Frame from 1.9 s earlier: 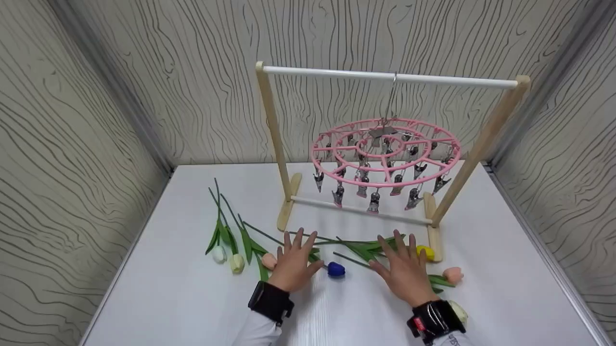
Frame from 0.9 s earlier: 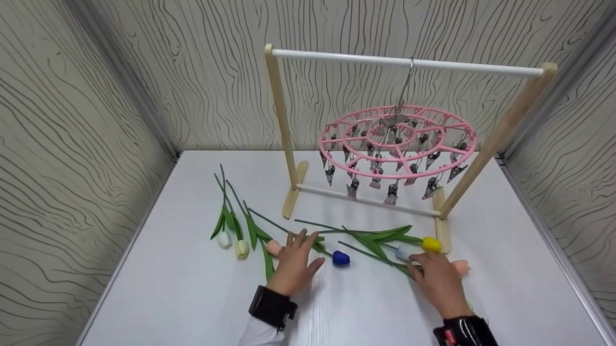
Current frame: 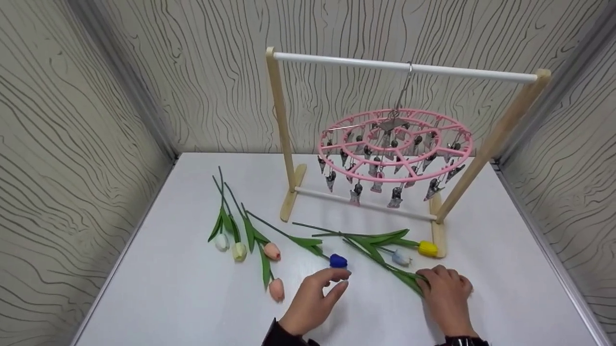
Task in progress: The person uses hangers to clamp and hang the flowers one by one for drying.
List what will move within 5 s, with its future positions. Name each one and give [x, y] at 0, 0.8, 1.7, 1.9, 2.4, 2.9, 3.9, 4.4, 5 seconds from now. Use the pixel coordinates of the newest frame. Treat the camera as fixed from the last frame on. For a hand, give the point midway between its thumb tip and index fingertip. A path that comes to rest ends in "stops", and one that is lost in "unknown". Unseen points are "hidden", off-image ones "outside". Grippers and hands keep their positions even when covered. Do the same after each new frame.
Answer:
peach artificial tulip: [402, 273] [382, 292] [370, 295] [369, 289] [362, 257] [353, 234] [367, 235] [374, 231] [381, 227]
left hand: [357, 286] [369, 284] [359, 283] [357, 277] [348, 253] [343, 237] [349, 233] [353, 233] [358, 232]
right hand: [423, 287] [392, 306] [375, 306] [374, 300] [397, 247] [379, 203] [387, 208] [388, 210] [384, 213]

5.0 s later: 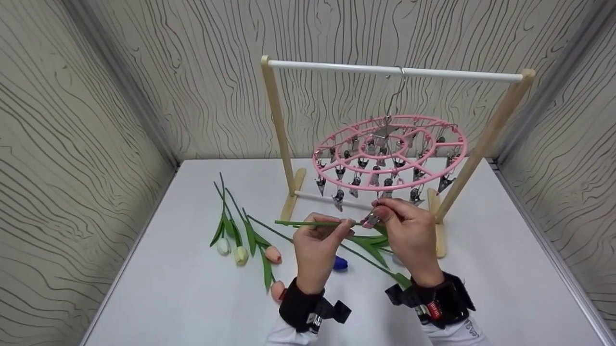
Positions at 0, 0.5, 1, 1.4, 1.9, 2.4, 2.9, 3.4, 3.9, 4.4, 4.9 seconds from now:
peach artificial tulip: [373, 225] [377, 229] [371, 227] [366, 219] [362, 207] [321, 174] stops
cream artificial tulip: [397, 277] [397, 277] [397, 277] [397, 277] [397, 277] [397, 277] [397, 277] [396, 277] [396, 278] [395, 283] [382, 286]
left hand: [355, 232] [354, 231] [353, 228] [349, 220] [341, 213] [335, 220] [327, 263] [327, 283] [330, 286] stops
right hand: [380, 213] [379, 213] [391, 213] [408, 238] [416, 262] [415, 275] [411, 286] [412, 293] [415, 297] [413, 300] [400, 303]

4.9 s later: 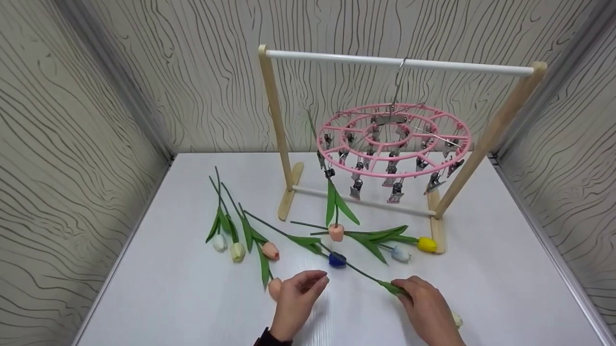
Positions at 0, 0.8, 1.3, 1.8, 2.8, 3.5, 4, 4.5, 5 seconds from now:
cream artificial tulip: [383, 284] [364, 291] [355, 298] [355, 302] [348, 297] [348, 291] [347, 260] [350, 237] [353, 221]
left hand: [334, 284] [351, 292] [357, 296] [358, 301] [349, 293] [347, 287] [345, 258] [346, 229] [350, 220]
right hand: [401, 299] [381, 307] [374, 313] [372, 317] [391, 288] [392, 198] [383, 194] [375, 207] [385, 203]

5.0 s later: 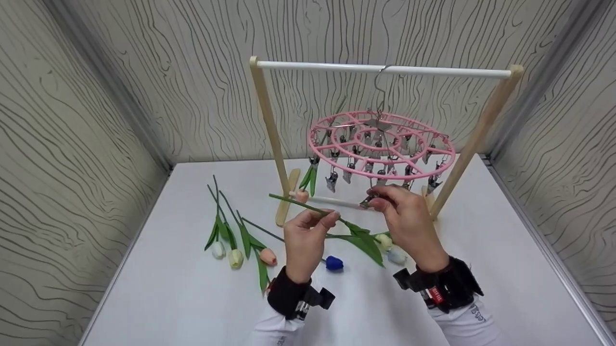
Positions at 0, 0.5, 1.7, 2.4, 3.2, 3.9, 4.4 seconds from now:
cream artificial tulip: [346, 224] [357, 219] [374, 225] [373, 214] [364, 206] stops
left hand: [344, 223] [354, 220] [365, 220] [360, 217] [324, 237] [299, 269] [286, 250]
right hand: [377, 205] [378, 204] [381, 209] [405, 242] [422, 272] [434, 307] [429, 310]

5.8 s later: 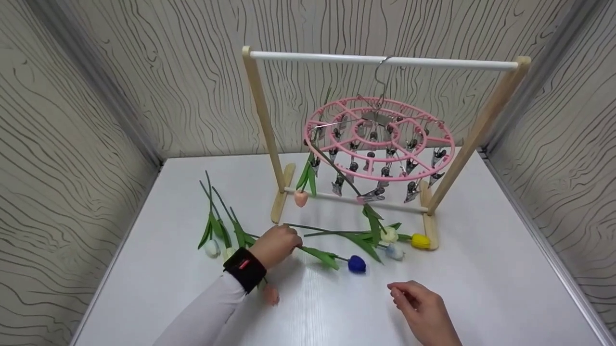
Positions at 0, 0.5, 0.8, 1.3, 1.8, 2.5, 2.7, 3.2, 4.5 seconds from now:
dark blue artificial tulip: [303, 248] [326, 272] [339, 285] [346, 289] [362, 283] [354, 303] [352, 304] [341, 305] [324, 291]
left hand: [304, 254] [328, 272] [340, 273] [352, 282] [341, 272] [348, 278] [349, 282] [346, 282] [332, 253]
right hand: [398, 295] [373, 291] [359, 290] [364, 290] [377, 291] [371, 307] [371, 308] [377, 289] [365, 191]

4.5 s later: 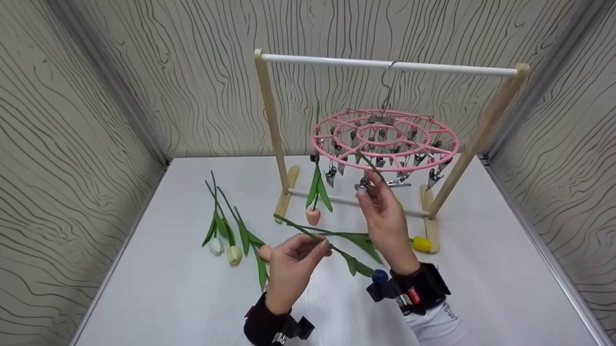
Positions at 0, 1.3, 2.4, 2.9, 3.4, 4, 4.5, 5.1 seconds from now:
dark blue artificial tulip: [346, 256] [366, 223] [375, 223] [367, 217] [359, 210] [351, 207] [344, 199] [344, 199]
left hand: [336, 251] [355, 221] [364, 215] [361, 213] [357, 211] [349, 214] [321, 243] [301, 270]
right hand: [370, 191] [386, 204] [386, 205] [390, 218] [398, 242] [406, 253] [421, 265] [432, 272]

